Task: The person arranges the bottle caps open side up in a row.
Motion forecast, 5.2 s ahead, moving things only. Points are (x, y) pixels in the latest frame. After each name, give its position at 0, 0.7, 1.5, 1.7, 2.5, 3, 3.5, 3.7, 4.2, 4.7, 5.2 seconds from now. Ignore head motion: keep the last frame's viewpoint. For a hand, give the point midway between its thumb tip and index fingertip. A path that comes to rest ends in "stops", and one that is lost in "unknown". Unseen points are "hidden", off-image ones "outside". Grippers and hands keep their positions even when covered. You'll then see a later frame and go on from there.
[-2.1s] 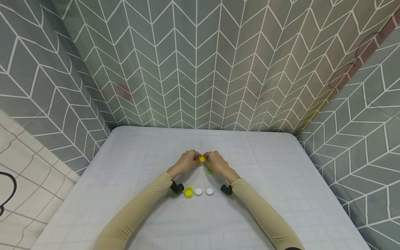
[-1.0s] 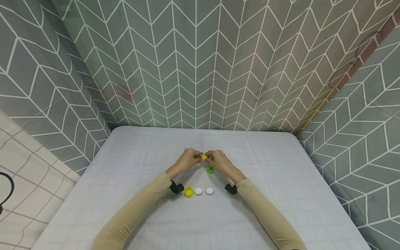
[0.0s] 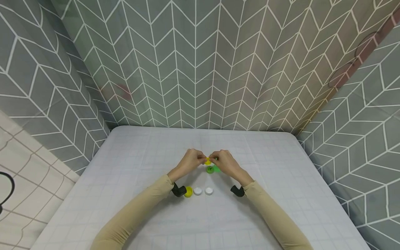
yellow bottle cap: (208, 162) (214, 168) (221, 178) (221, 183) (220, 191) stops
left hand: (205, 162) (211, 168) (217, 177) (218, 181) (216, 191) (217, 191) (218, 189) (217, 185) (209, 168) (207, 162) (209, 169)
right hand: (208, 161) (214, 167) (223, 178) (223, 182) (224, 189) (223, 189) (223, 188) (221, 184) (213, 167) (212, 162) (211, 167)

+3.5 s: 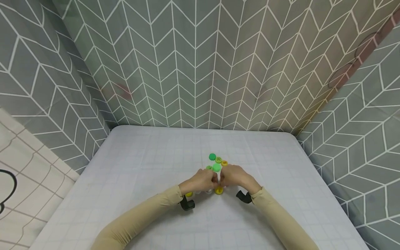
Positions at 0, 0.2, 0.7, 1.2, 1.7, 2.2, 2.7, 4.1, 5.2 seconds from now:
olive green bottle cap: (209, 168) (209, 168) (209, 168) (209, 168) (209, 168) (209, 168) (210, 169) (210, 163) (217, 163)
left hand: (217, 189) (217, 185) (208, 168) (206, 162) (208, 168) (208, 171) (208, 172) (209, 164) (215, 162)
right hand: (222, 188) (220, 184) (213, 167) (212, 161) (211, 166) (210, 171) (210, 172) (210, 164) (217, 162)

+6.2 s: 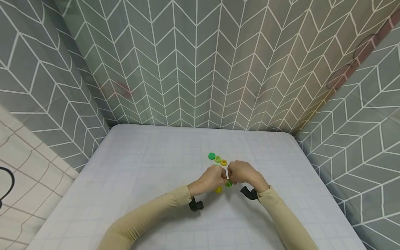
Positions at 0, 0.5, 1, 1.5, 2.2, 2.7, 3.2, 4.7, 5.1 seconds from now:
left hand: (226, 184) (224, 189) (224, 189) (223, 190) (219, 176) (214, 160) (215, 165) stops
right hand: (232, 182) (231, 187) (230, 187) (229, 187) (226, 176) (221, 161) (219, 163) (216, 169) (215, 164)

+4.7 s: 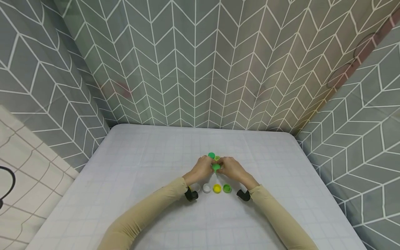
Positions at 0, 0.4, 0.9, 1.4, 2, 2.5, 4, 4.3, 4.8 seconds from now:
bright mint green bottle cap: (216, 167) (215, 163) (215, 160) (217, 157) (219, 163) (224, 169) (237, 187) stops
left hand: (215, 169) (214, 166) (215, 163) (216, 159) (217, 162) (219, 169) (233, 186) stops
right hand: (215, 169) (214, 164) (215, 162) (216, 158) (220, 162) (226, 169) (241, 186) stops

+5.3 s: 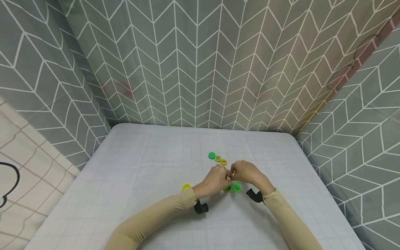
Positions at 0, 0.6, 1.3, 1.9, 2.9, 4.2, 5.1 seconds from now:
dark green bottle cap: (212, 156) (212, 156) (212, 156) (213, 156) (213, 157) (214, 153) (225, 164)
left hand: (231, 182) (218, 167) (212, 156) (210, 159) (211, 158) (212, 154) (221, 164)
right hand: (231, 180) (222, 166) (214, 154) (212, 158) (213, 158) (213, 155) (226, 164)

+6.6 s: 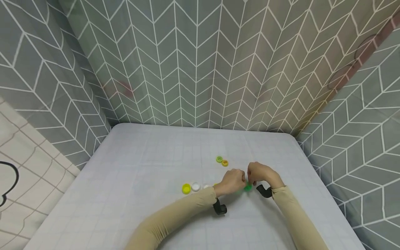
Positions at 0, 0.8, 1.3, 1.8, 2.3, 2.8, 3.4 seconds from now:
left hand: (243, 186) (243, 180) (225, 172) (214, 158) stops
right hand: (252, 185) (248, 183) (233, 169) (220, 159) stops

